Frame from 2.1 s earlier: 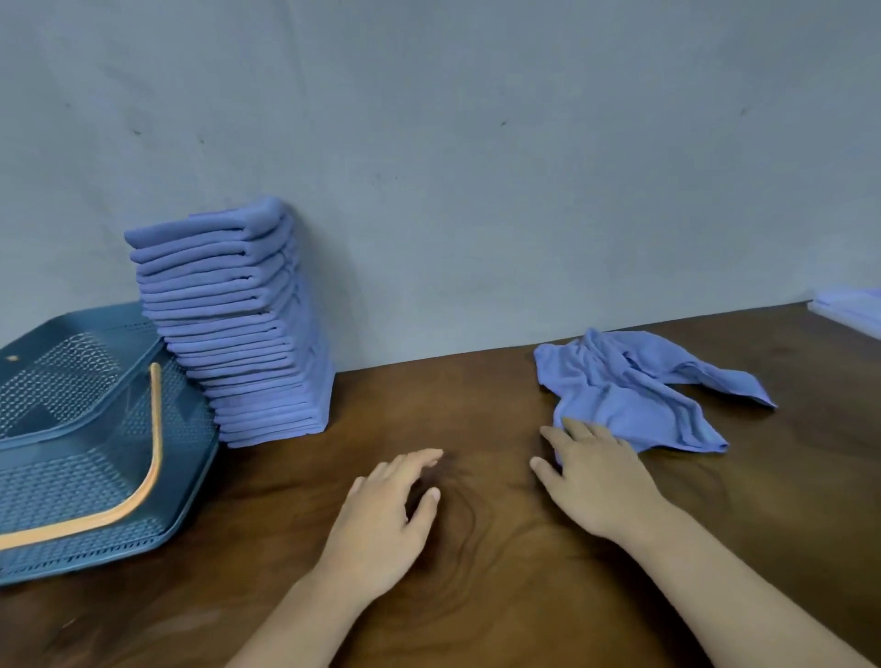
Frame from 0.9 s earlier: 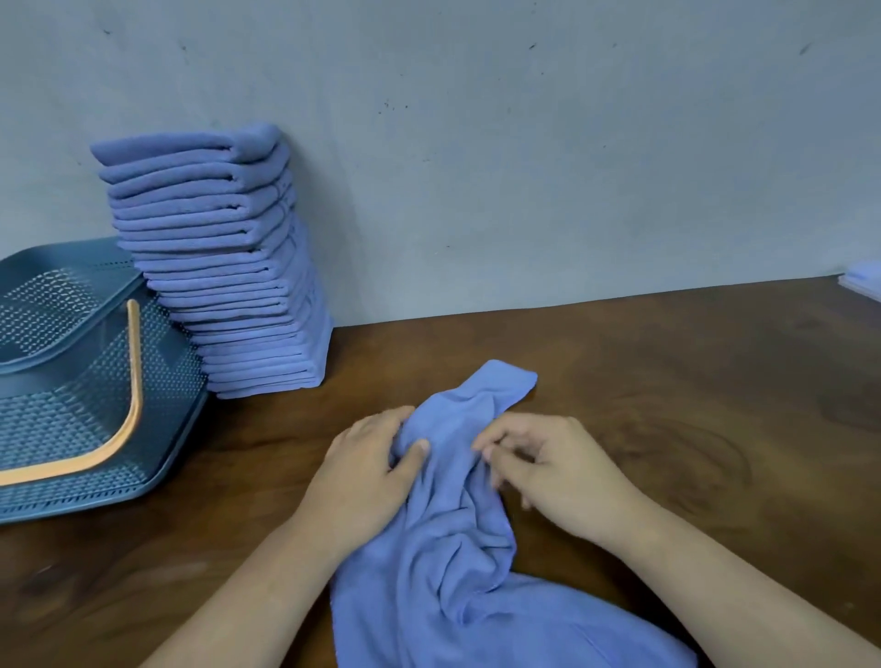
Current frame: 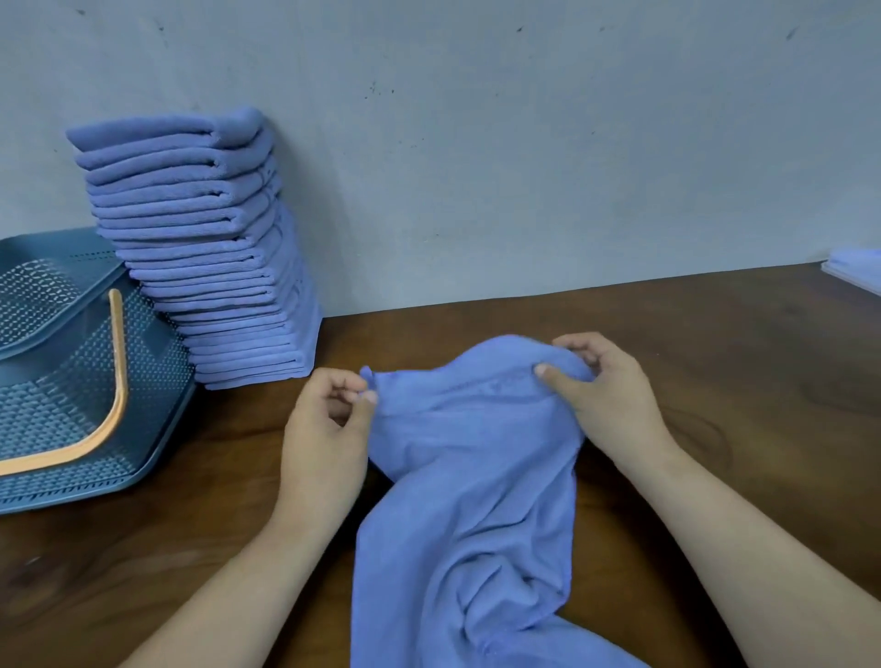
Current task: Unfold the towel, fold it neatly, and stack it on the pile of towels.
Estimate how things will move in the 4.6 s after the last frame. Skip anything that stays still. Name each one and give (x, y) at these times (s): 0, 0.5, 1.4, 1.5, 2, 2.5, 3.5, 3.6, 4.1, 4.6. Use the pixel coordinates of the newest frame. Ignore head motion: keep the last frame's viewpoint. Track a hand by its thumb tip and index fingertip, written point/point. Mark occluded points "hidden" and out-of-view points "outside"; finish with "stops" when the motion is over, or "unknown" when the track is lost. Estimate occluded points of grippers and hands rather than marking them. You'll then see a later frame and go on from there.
blue towel: (471, 510) (467, 515) (465, 479) (468, 503) (468, 503) (468, 503) (465, 478) (466, 477) (484, 486) (484, 484)
left hand: (372, 399)/(368, 393) (354, 397)/(365, 386) (398, 337)/(385, 320) (377, 335)/(382, 330) (350, 544)/(367, 531) outside outside outside outside outside
right hand: (541, 373)/(553, 347) (538, 396)/(517, 374) (503, 324)/(510, 308) (515, 322)/(515, 306) (586, 481)/(567, 461) outside (726, 622)/(707, 627) (728, 608)/(708, 610) (727, 594)/(709, 605) (730, 560)/(719, 595)

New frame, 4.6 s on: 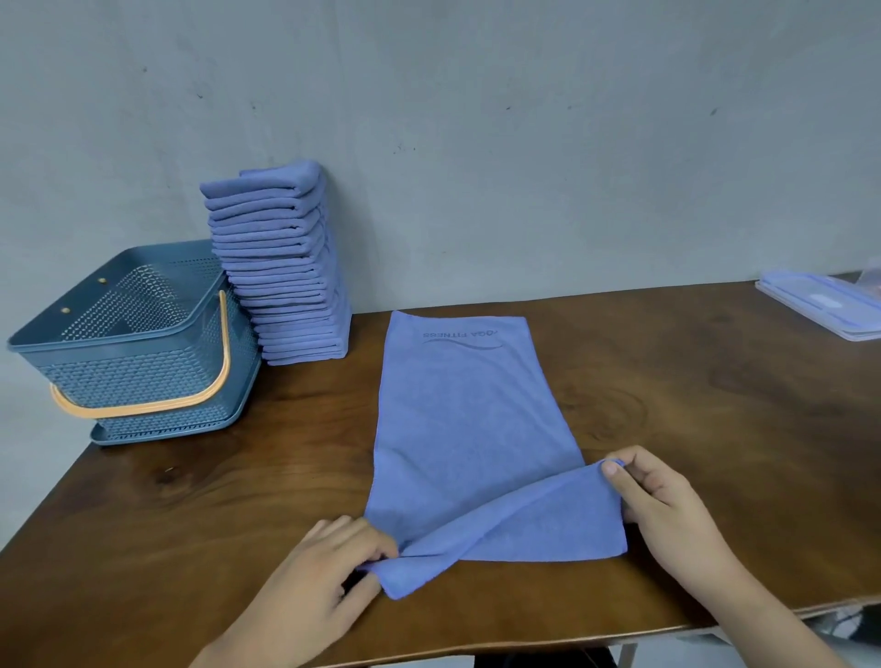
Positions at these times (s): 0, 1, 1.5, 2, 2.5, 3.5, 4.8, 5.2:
blue towel: (475, 452) (464, 417) (464, 445) (462, 507) (471, 502) (465, 479) (455, 471) (451, 468)
left hand: (381, 570)/(391, 566) (376, 334)/(372, 343) (451, 408)/(437, 371) (428, 428)/(419, 397) (400, 406)/(391, 377) (366, 375)/(357, 358) (346, 400)/(350, 370) (410, 447)/(400, 408)
right hand: (607, 463)/(600, 483) (535, 316)/(533, 315) (467, 399)/(472, 362) (472, 428)/(471, 389) (530, 389)/(523, 382) (513, 361)/(521, 337) (508, 381)/(495, 364) (467, 414)/(465, 374)

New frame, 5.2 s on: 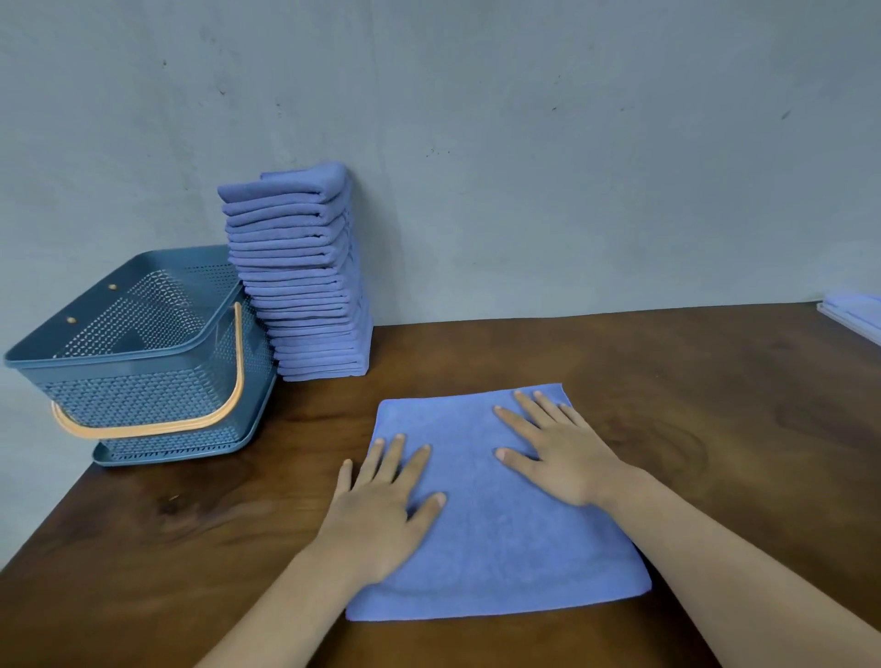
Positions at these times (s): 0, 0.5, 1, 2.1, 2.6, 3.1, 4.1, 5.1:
blue towel: (482, 507) (481, 498) (476, 506) (478, 505) (486, 503) (486, 495) (483, 450) (483, 449)
left hand: (439, 488)/(427, 439) (459, 434)/(434, 393) (446, 543)/(438, 478) (480, 606)/(478, 614) (415, 597)/(426, 580) (371, 554)/(374, 548) (394, 436)/(393, 394) (402, 441)/(391, 399)
right hand: (502, 449)/(499, 402) (498, 447)/(500, 399) (507, 535)/(505, 471) (530, 631)/(532, 621) (606, 604)/(582, 577) (625, 541)/(604, 532) (579, 416)/(562, 397) (573, 430)/(570, 397)

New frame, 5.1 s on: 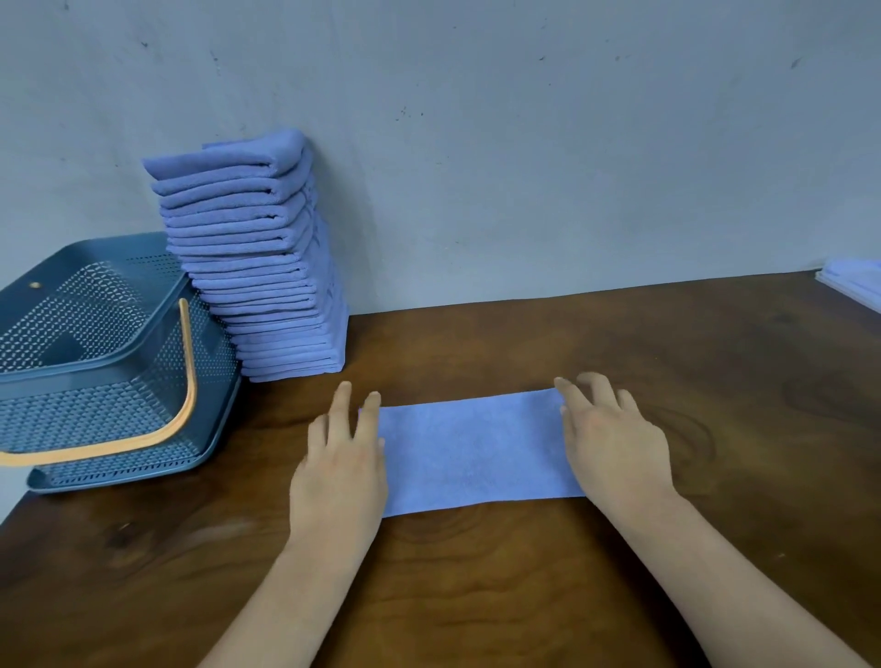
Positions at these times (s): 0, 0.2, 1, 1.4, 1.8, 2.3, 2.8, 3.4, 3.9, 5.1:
blue towel: (475, 450) (470, 447) (484, 505) (488, 505) (487, 506) (516, 532) (487, 548) (415, 551) (424, 554) (414, 551)
left hand: (384, 447)/(370, 400) (460, 447)/(459, 411) (455, 526)/(433, 454) (526, 541)/(526, 462) (520, 534)/(523, 462) (564, 568)/(553, 483) (375, 566)/(377, 504) (355, 574)/(367, 528) (351, 561)/(359, 522) (401, 600)/(405, 593)
right hand: (572, 424)/(567, 387) (477, 447)/(468, 412) (555, 474)/(532, 425) (558, 465)/(572, 451) (579, 466)/(568, 443) (608, 517)/(595, 460) (588, 497)/(551, 425) (390, 561)/(385, 481) (452, 517)/(428, 506) (451, 625)/(443, 547)

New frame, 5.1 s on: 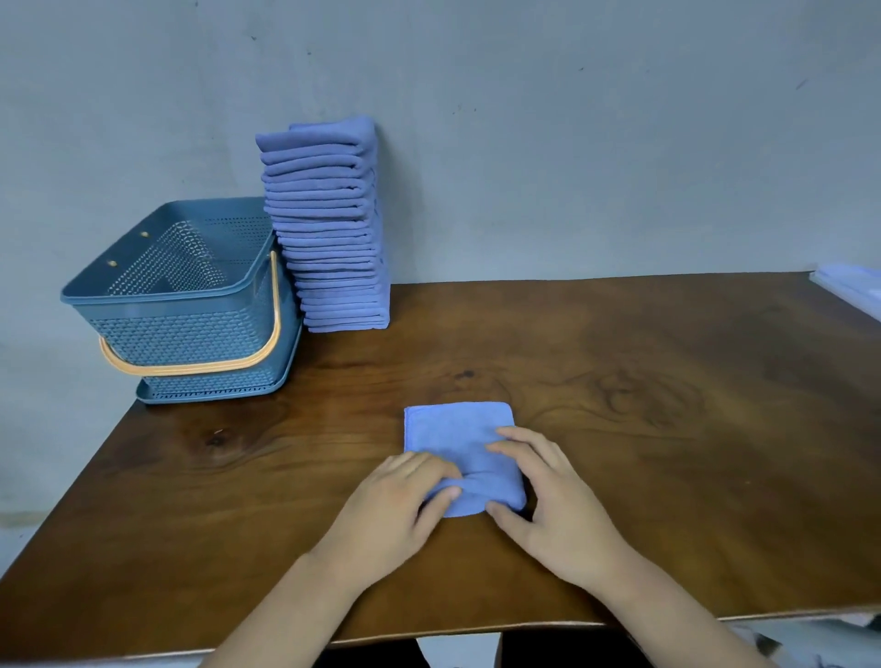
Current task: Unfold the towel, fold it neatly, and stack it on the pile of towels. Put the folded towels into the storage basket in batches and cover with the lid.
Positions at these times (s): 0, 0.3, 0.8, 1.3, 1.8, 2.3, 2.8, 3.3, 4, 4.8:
blue towel: (463, 456) (466, 458) (465, 461) (472, 468) (468, 467) (465, 446) (416, 340) (314, 121) (321, 115) (326, 114)
left hand: (454, 486)/(456, 484) (451, 474)/(452, 477) (447, 474)/(445, 476) (448, 465)/(454, 444) (430, 442)/(429, 404) (440, 430)/(395, 388) (353, 324)/(323, 301) (248, 96)/(255, 58) (280, 135)/(302, 121) (144, 244)/(139, 222)
right hand: (491, 507)/(487, 451) (506, 497)/(496, 444) (525, 501)/(536, 510) (500, 457)/(493, 439) (499, 455)/(508, 413) (487, 409)/(503, 403) (459, 295)/(463, 288) (358, 90)/(346, 47) (362, 114)/(361, 113) (246, 196)/(248, 197)

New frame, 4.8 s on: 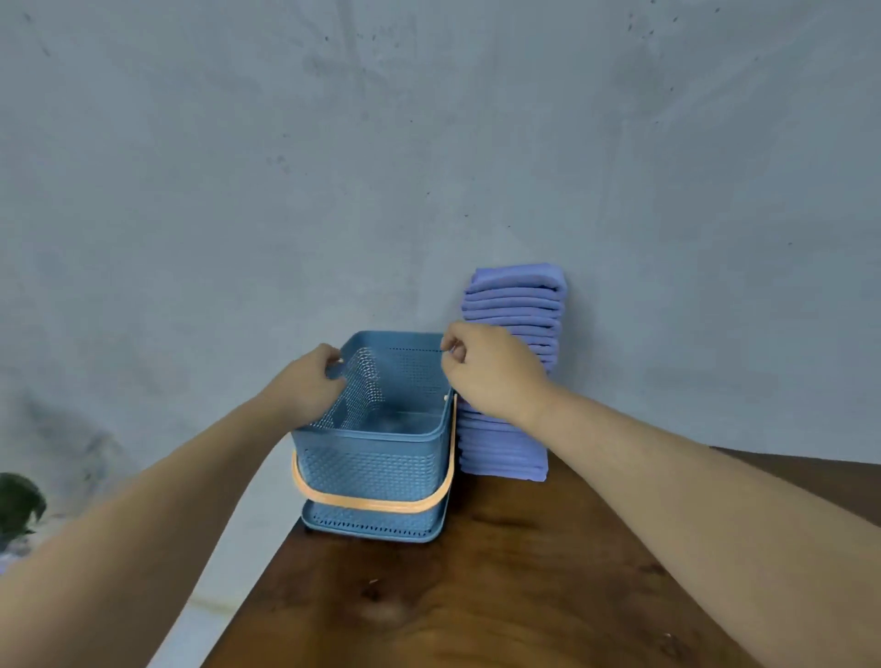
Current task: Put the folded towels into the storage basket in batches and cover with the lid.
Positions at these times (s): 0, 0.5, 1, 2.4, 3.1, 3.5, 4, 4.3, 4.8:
blue towel: (518, 275) (518, 275) (518, 275) (518, 275) (518, 275) (518, 275) (518, 275) (518, 289) (548, 210)
teal storage basket with lid: (379, 432) (375, 463) (440, 599) outside outside (621, 603) stops
batch of folded blue towels: (516, 306) (516, 306) (516, 306) (516, 306) (516, 306) (516, 306) (516, 306) (512, 325) (551, 249)
left hand: (341, 382)/(338, 360) (298, 413)/(303, 386) (354, 440)/(351, 409) (525, 545)/(517, 544) (546, 526)/(510, 531) (521, 293)/(527, 264) (524, 310)/(540, 298) (522, 305)/(543, 298) (444, 226)/(456, 263)
right hand: (449, 357)/(447, 356) (449, 446)/(431, 448) (574, 512)/(536, 501) (813, 581)/(721, 574) (777, 588)/(707, 557) (567, 304)/(573, 341) (526, 295)/(527, 339) (531, 316)/(521, 331) (577, 217)/(602, 228)

